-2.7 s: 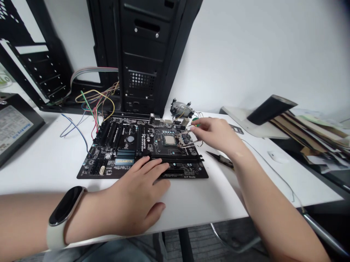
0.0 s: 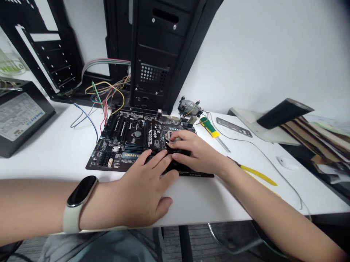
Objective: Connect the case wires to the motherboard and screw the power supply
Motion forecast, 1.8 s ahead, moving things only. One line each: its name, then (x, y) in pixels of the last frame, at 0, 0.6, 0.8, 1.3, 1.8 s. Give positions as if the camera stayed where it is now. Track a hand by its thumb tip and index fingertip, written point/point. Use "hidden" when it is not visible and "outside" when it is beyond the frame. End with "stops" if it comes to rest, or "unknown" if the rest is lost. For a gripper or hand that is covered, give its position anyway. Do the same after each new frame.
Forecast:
right hand: (171, 154)/(167, 150) (173, 153)/(167, 144) (174, 151)/(169, 152) (177, 145)/(169, 138) (173, 143)/(167, 127)

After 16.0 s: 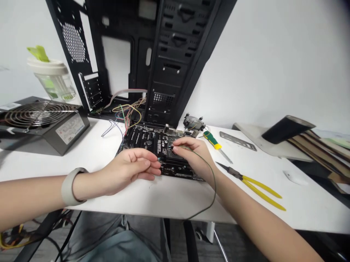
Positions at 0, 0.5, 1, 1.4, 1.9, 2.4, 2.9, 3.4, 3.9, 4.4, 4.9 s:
long thin green wire: (215, 189) (207, 192) (199, 192) (195, 195) (199, 194) (204, 192) (205, 193) (201, 190) (192, 194) (209, 194) (194, 199)
left hand: (156, 162)/(155, 161) (164, 177)/(159, 174) (160, 175)/(156, 179) (159, 177)/(156, 184) (158, 174)/(158, 182) (159, 175)/(157, 183) (160, 174)/(157, 184) (160, 177)/(158, 181) (161, 180)/(156, 183) (159, 181)/(163, 189) (157, 212)/(158, 201)
right hand: (172, 149)/(172, 146) (161, 168)/(165, 161) (159, 168)/(164, 166) (160, 168)/(161, 168) (160, 171)/(163, 167) (159, 170)/(162, 166) (161, 171)/(162, 167) (159, 171)/(161, 169) (161, 176)/(160, 175) (167, 166)/(169, 161) (164, 167)/(163, 157)

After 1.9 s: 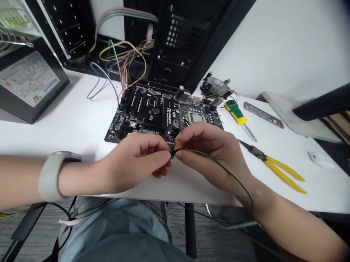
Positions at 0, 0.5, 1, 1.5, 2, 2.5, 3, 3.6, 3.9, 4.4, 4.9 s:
long thin green wire: (250, 198) (250, 192) (249, 193) (249, 187) (227, 189) (262, 196) (221, 189) (209, 187) (203, 188) (194, 185) (176, 179)
left hand: (171, 157)/(169, 167) (170, 156)/(168, 167) (171, 156)/(168, 168) (173, 160)/(169, 165) (173, 163)/(166, 167) (171, 166)/(176, 175) (165, 197)/(165, 183) (168, 201)/(166, 185) (167, 201)/(166, 184) (167, 201)/(167, 184) (167, 200)/(169, 179)
right hand: (174, 152)/(179, 147) (173, 151)/(178, 145) (175, 153)/(178, 147) (173, 153)/(176, 149) (175, 160)/(175, 159) (184, 145)/(191, 139) (176, 144)/(177, 132) (174, 145)/(173, 134) (175, 144)/(170, 134) (175, 145)/(168, 138) (174, 145)/(166, 145)

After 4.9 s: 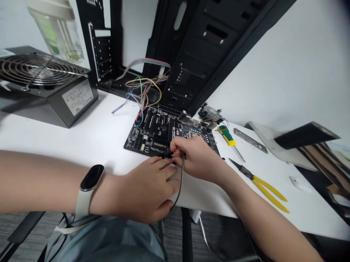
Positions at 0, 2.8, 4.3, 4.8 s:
thin CPU cooler fan cable: (225, 122) hidden (186, 122) (184, 123)

